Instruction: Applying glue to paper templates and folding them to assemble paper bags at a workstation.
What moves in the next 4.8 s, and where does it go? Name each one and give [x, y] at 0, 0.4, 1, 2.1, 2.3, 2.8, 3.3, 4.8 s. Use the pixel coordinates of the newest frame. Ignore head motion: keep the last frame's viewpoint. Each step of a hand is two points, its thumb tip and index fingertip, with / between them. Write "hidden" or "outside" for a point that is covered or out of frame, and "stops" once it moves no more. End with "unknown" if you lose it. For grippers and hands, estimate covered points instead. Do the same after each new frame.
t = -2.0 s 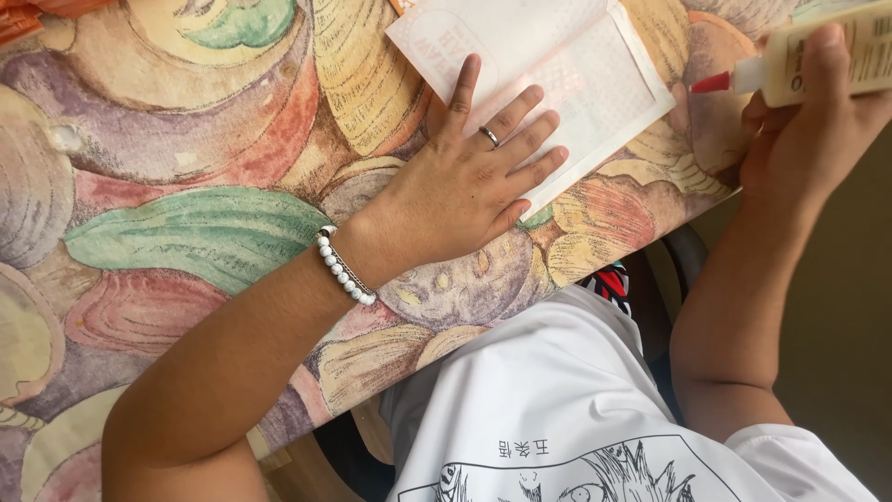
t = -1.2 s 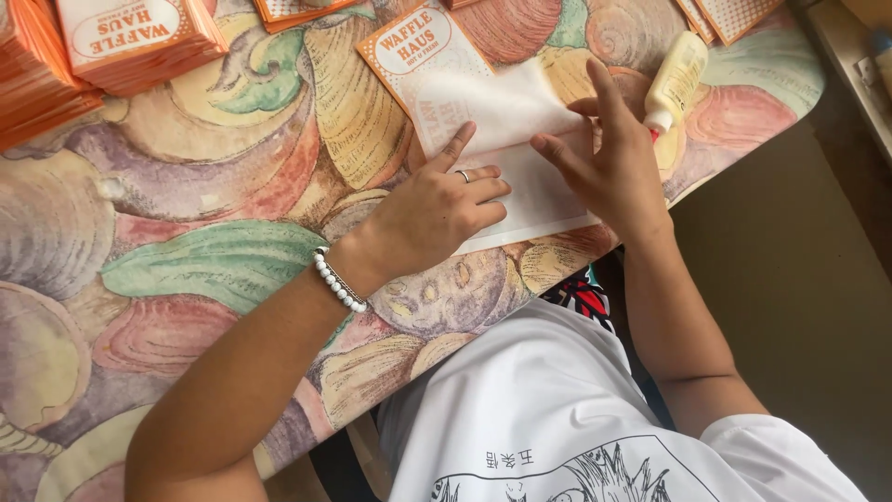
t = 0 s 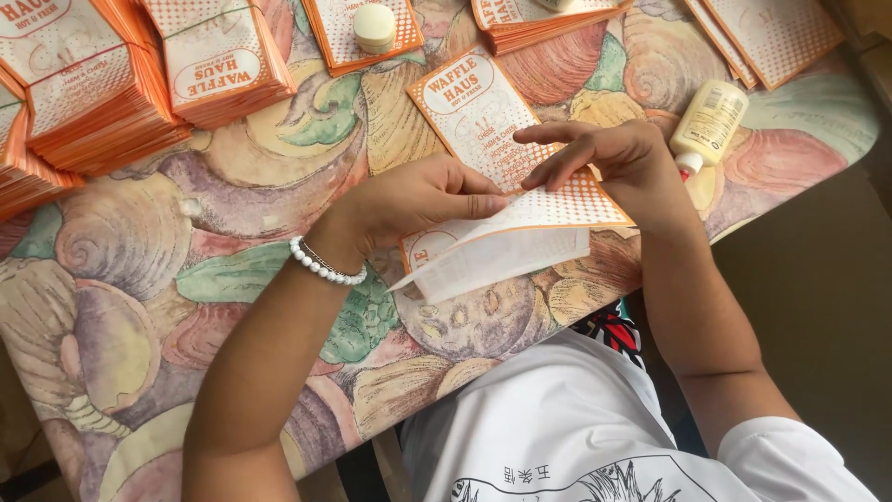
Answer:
orange and white Waffle Haus paper bag: [509, 227] [567, 150] [560, 166] [520, 106] [528, 143] [548, 169] stops
left hand: [506, 204]/[521, 211] [499, 163]/[507, 144] [525, 147]/[523, 126] [424, 102]/[426, 83] [424, 120]/[441, 68] [481, 137]/[478, 140] stops
right hand: [545, 208]/[553, 196] [724, 145]/[625, 52] [576, 162]/[642, 61] [582, 176]/[612, 71] [594, 161]/[646, 66] [624, 154]/[703, 68] [630, 144]/[689, 72] [645, 135]/[679, 89]

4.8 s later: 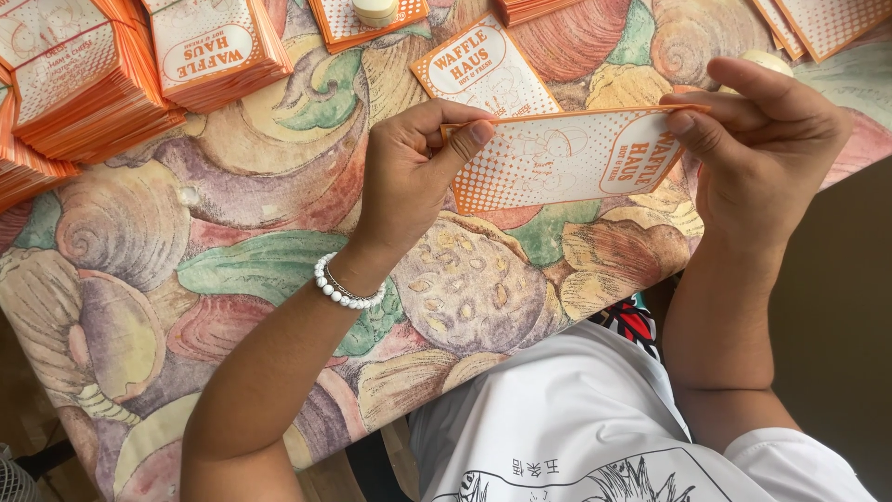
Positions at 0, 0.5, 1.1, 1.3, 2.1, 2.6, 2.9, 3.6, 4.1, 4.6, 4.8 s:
orange and white Waffle Haus paper bag: [569, 159] [573, 167] [580, 211] [571, 212] [576, 212] [573, 217] [587, 208] [602, 238] [727, 50] outside outside
orange and white Waffle Haus paper bag: [485, 78] [485, 78] [485, 78] [485, 78] [485, 78] [485, 78] [485, 78] [485, 78] [485, 78] [485, 78] [503, 98]
left hand: [488, 126]/[491, 130] [482, 128]/[495, 136] [536, 292]/[538, 220] [536, 296]/[538, 222] [518, 306]/[526, 232] [513, 307]/[530, 245] [552, 346]/[571, 275] [583, 379]/[591, 303] [557, 322]/[555, 273] [502, 190]/[501, 152] [524, 219]/[517, 168]
right hand: [673, 118]/[715, 65] [675, 103]/[703, 62] [625, 130]/[615, 112] [567, 207]/[552, 195] [534, 212]/[525, 197] [628, 150]/[615, 137] [644, 269]/[685, 203] [621, 300]/[697, 220] [801, 65]/[817, 31] outside [682, 70]/[707, 27]

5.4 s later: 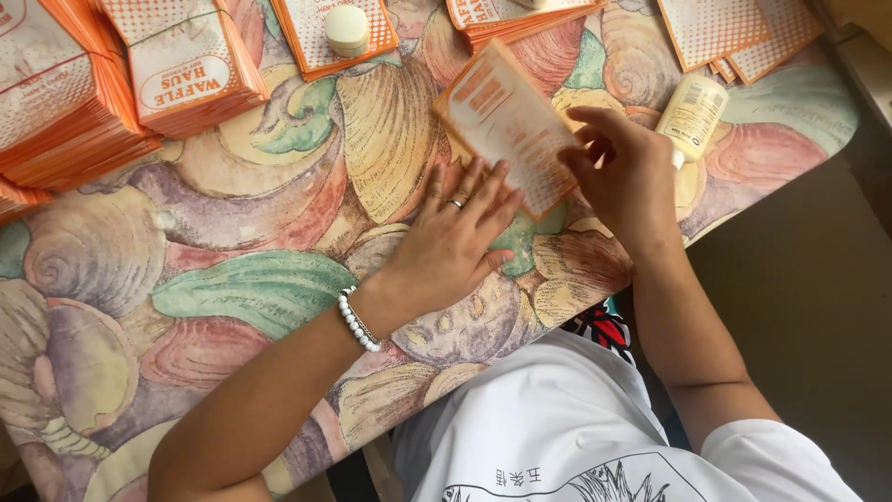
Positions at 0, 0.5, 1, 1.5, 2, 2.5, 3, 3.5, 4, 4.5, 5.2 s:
glue bottle with red tip: [691, 119] [691, 119] [691, 119] [685, 119] [728, 130] [677, 205] [561, 237] [576, 229] [584, 222] [616, 185] [630, 182]
orange and white Waffle Haus paper bag: [511, 130] [525, 113] [503, 137] [502, 131] [503, 132] [499, 142] stops
left hand: [517, 253]/[523, 196] [487, 185]/[506, 162] [473, 232]/[461, 205] [480, 231]/[498, 189] [487, 232]/[507, 171] [487, 239]/[508, 179] [498, 245]/[512, 194] stops
right hand: [568, 157]/[568, 115] [513, 190]/[527, 188] [563, 183]/[561, 146] [654, 116]/[699, 112] [787, 97]/[729, 93] [638, 208]/[665, 179] [524, 244]/[544, 220] [538, 229]/[553, 217] [549, 217]/[567, 215] [580, 176]/[606, 196] [598, 169]/[637, 186]

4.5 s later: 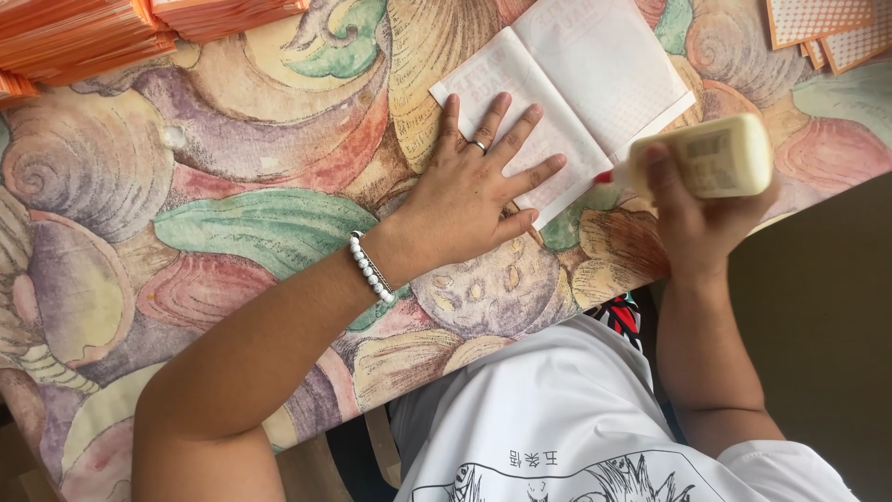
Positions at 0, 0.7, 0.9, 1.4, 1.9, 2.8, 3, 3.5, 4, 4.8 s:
glue bottle with red tip: [694, 160] [709, 159] [712, 164] [820, 146] [829, 146] [665, 213] [675, 211] [668, 218] [648, 216] [703, 192]
orange and white Waffle Haus paper bag: [562, 98] [565, 96] [566, 95] [536, 122] [524, 117] [549, 97] [549, 102] stops
left hand: [541, 217]/[564, 160] [541, 218]/[566, 159] [543, 216]/[565, 143] [485, 217]/[531, 178] [469, 187]/[509, 155] [552, 189]/[568, 141] [534, 216]/[565, 171] [528, 219]/[562, 172] stops
right hand: [650, 146]/[673, 172] [670, 141]/[710, 165] [688, 137]/[727, 161] [819, 124]/[798, 139] [846, 131]/[807, 132] [624, 192]/[648, 192] [632, 196]/[677, 198] [625, 208]/[721, 229] [608, 201]/[662, 202] [664, 171]/[710, 184]

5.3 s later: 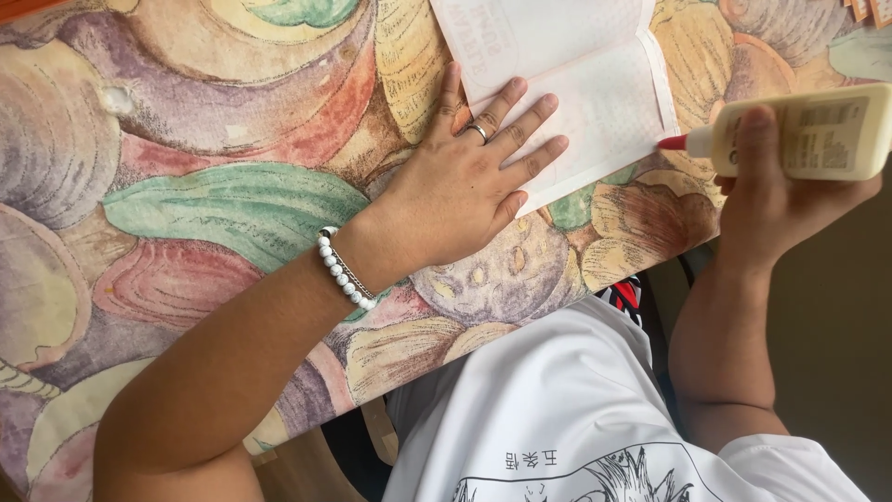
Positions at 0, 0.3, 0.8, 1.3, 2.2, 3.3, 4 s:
glue bottle with red tip: [794, 135] [771, 145] [775, 137] [836, 115] [791, 90] outside outside
orange and white Waffle Haus paper bag: [557, 67] [558, 69] [556, 68] [560, 66] [550, 111] [572, 161] [670, 161]
left hand: [530, 196]/[568, 141] [530, 199]/[567, 140] [529, 200]/[569, 140] [532, 200]/[569, 141] [504, 144]/outside [492, 23]/[522, 111] [590, 158]/[573, 173]
right hand: [756, 112]/[834, 129] [734, 121]/[818, 132] [740, 111]/[766, 130] [818, 91]/[876, 99] [776, 63]/[851, 47] [659, 185]/[678, 167] outside

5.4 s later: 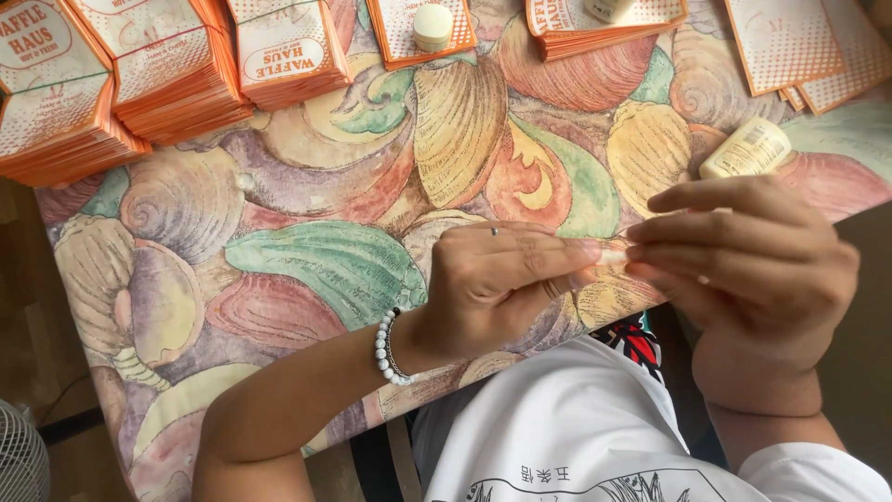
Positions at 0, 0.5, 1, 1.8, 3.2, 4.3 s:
orange and white Waffle Haus paper bag: [610, 257] [565, 190] [594, 199] [575, 204] [545, 209] [574, 263]
left hand: [590, 278]/[592, 260] [483, 159]/[491, 121] [515, 170]/[514, 162] [468, 171]/[474, 167] [499, 273]/[499, 207] [549, 366]/[590, 335]
right hand: [629, 257]/[636, 254] [622, 237]/[671, 134] [658, 190]/[758, 98] [620, 140]/[623, 130] [543, 206]/[521, 187] [606, 315]/[647, 248]

